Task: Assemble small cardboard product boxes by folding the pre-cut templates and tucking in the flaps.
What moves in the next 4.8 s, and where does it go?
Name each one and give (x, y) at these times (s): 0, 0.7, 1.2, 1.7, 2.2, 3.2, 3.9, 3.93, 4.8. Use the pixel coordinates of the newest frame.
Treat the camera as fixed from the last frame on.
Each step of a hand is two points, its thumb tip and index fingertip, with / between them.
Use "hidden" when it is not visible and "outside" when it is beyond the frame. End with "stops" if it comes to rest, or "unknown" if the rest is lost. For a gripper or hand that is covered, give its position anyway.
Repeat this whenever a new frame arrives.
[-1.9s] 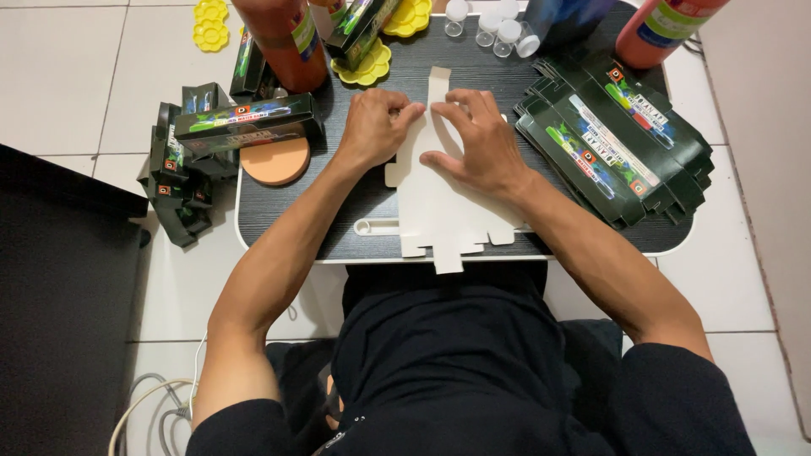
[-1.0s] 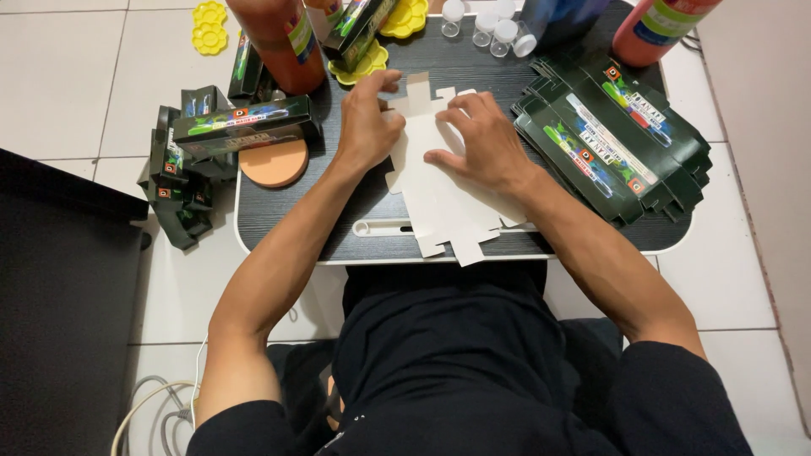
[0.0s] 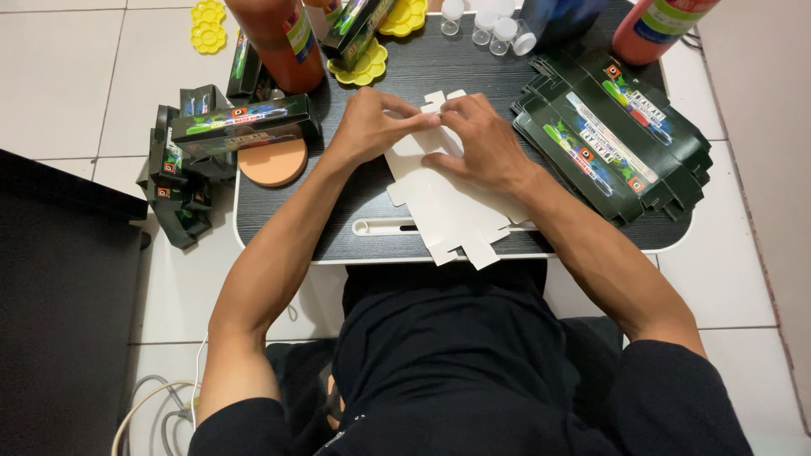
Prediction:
flat cardboard box template, white inside: (450, 174) (451, 176) (452, 173) (452, 176) (450, 181) (448, 182) (447, 182) (446, 182) (436, 191)
left hand: (438, 120)/(427, 119) (414, 122)/(415, 107) (427, 162)/(411, 138) (425, 153)/(417, 130) (421, 174)/(417, 129) (406, 148)/(412, 149) (420, 148)/(414, 150) (418, 145)/(413, 148) (417, 96)/(421, 95)
right hand: (425, 163)/(435, 122) (415, 174)/(415, 115) (416, 171)/(418, 130) (422, 157)/(423, 141) (425, 151)/(424, 117) (426, 147)/(428, 153) (426, 147)/(434, 146) (428, 143)/(435, 143) (447, 121)/(454, 117)

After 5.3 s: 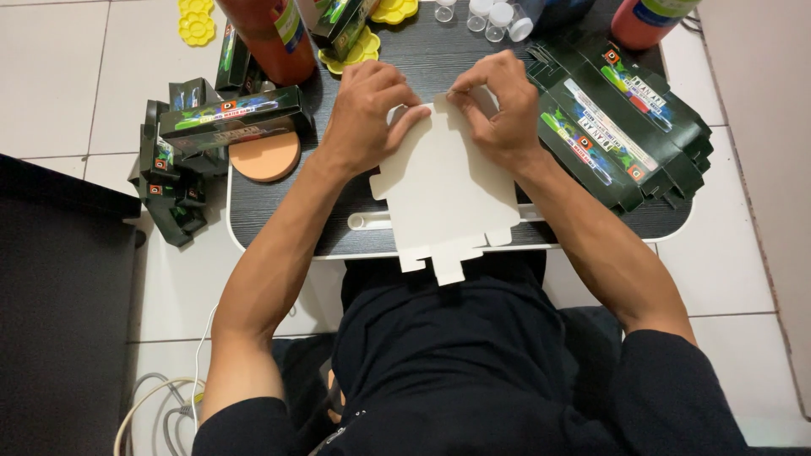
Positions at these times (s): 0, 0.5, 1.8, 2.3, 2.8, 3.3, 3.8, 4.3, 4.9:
flat cardboard box template, white inside: (442, 175) (440, 163) (433, 165) (431, 167) (431, 173) (429, 163) (427, 164) (434, 175) (427, 172)
left hand: (430, 112)/(414, 106) (418, 98)/(401, 102) (425, 100)/(423, 97) (438, 116)/(420, 98) (433, 106)/(419, 108) (428, 91)/(430, 82) (443, 105)/(429, 78) (443, 114)/(432, 106) (426, 106)/(409, 108)
right hand: (456, 88)/(458, 94) (450, 92)/(474, 38) (445, 95)/(452, 60) (448, 89)/(450, 61) (438, 101)/(449, 71) (453, 82)/(454, 55) (439, 98)/(455, 59) (435, 98)/(454, 60) (433, 105)/(445, 65)

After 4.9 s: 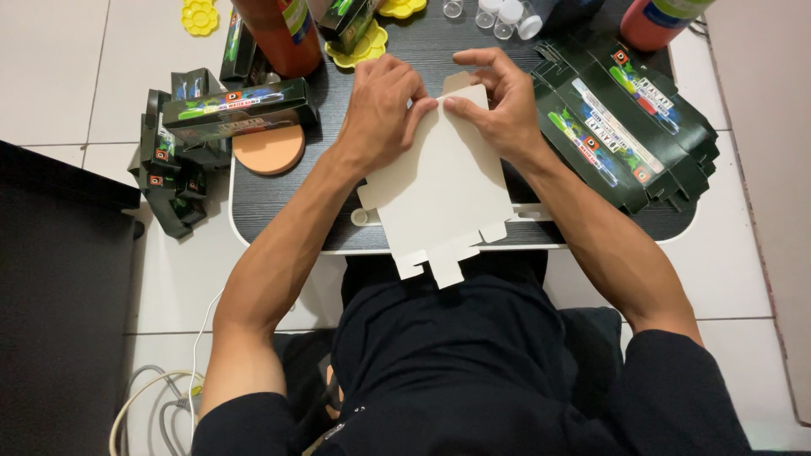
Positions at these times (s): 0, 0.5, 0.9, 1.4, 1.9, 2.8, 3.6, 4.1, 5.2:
left hand: (435, 102)/(418, 104) (438, 102)/(434, 79) (417, 111)/(425, 78) (406, 123)/(426, 102) (430, 117)/(442, 113) (455, 126)/(455, 95) (460, 121)/(458, 82) (444, 78)/(414, 38) (407, 64)/(404, 34)
right hand: (442, 102)/(456, 61) (451, 92)/(462, 83) (462, 92)/(455, 95) (453, 107)/(449, 104) (457, 121)/(453, 124) (463, 86)/(462, 84) (463, 91)/(463, 75) (474, 76)/(472, 78) (454, 111)/(451, 108)

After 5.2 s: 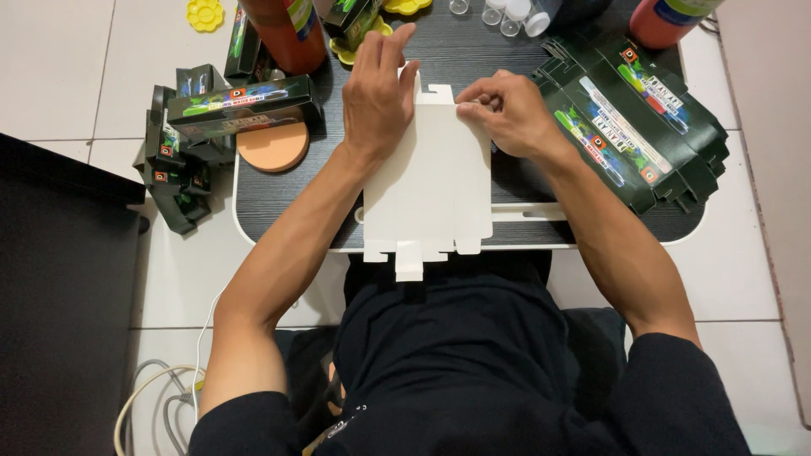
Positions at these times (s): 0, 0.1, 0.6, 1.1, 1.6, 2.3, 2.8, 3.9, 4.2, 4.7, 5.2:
flat cardboard box template, white inside: (428, 171) (424, 175) (426, 157) (422, 130) (417, 125) (470, 62) (473, 93) (424, 157) (433, 159) (428, 167) (426, 165)
left hand: (411, 61)/(408, 30) (408, 59)/(408, 31) (418, 44)/outside (405, 53)/(371, 37) (399, 47)/(376, 54) (377, 12)/outside (385, 37)/(377, 19) (434, 87)/(420, 48) (433, 87)/(422, 59) (451, 113)/(460, 103) (457, 116)/(456, 100)
right hand: (458, 109)/(455, 105) (455, 111)/(456, 108) (471, 92)/(476, 104) (486, 76)/(487, 85) (487, 77)/(493, 43) (556, 24)/(580, 6) outside (478, 92)/(471, 90) (480, 90)/(473, 91) (484, 107)/(466, 107) (476, 119)/(466, 102)

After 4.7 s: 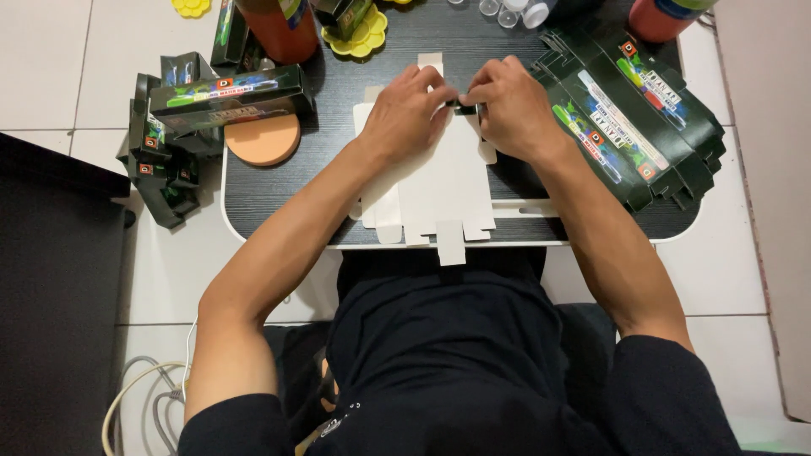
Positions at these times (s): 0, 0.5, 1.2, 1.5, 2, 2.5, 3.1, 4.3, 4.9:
flat cardboard box template, white inside: (424, 162) (423, 160) (418, 155) (410, 156) (411, 161) (415, 155) (419, 158) (435, 164) (441, 164)
left hand: (449, 107)/(458, 97) (455, 110)/(454, 94) (459, 85)/(457, 58) (457, 84)/(452, 60) (451, 71)/(440, 80) (449, 75)/(433, 87) (452, 67)/(445, 20) (437, 93)/(421, 92) (439, 96)/(424, 95)
right hand: (483, 101)/(464, 100) (475, 113)/(464, 96) (465, 77)/(478, 42) (454, 93)/(478, 57) (449, 87)/(460, 71) (453, 81)/(463, 84) (462, 74)/(469, 72) (457, 84)/(470, 77) (457, 92)/(461, 66)

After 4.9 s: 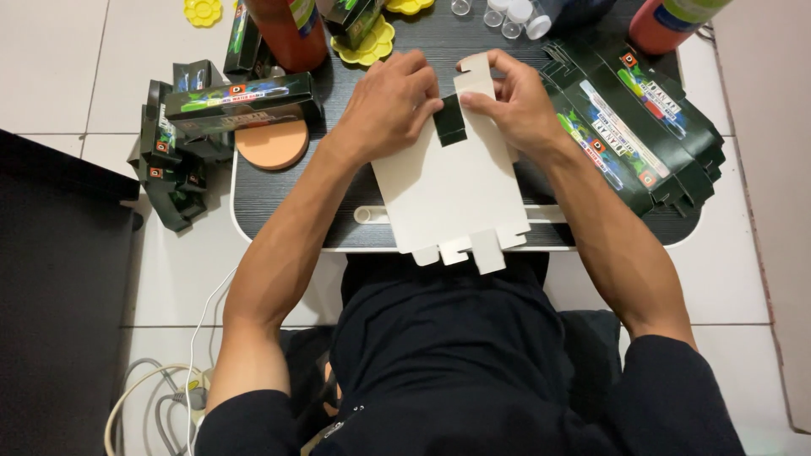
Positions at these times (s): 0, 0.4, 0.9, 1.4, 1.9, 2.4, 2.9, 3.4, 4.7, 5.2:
left hand: (442, 102)/(427, 102) (436, 75)/(436, 52) (453, 103)/(432, 97) (457, 97)/(441, 99) (451, 105)/(447, 94) (441, 97)/(439, 90) (441, 94)/(425, 18) (464, 75)/(453, 57) (453, 75)/(437, 84) (455, 74)/(441, 85)
right hand: (460, 98)/(464, 74) (469, 107)/(466, 53) (459, 98)/(472, 77) (463, 97)/(474, 85) (464, 93)/(479, 88) (461, 96)/(476, 89) (471, 93)/(482, 85) (460, 92)/(471, 80) (455, 98)/(463, 89) (456, 100)/(461, 93)

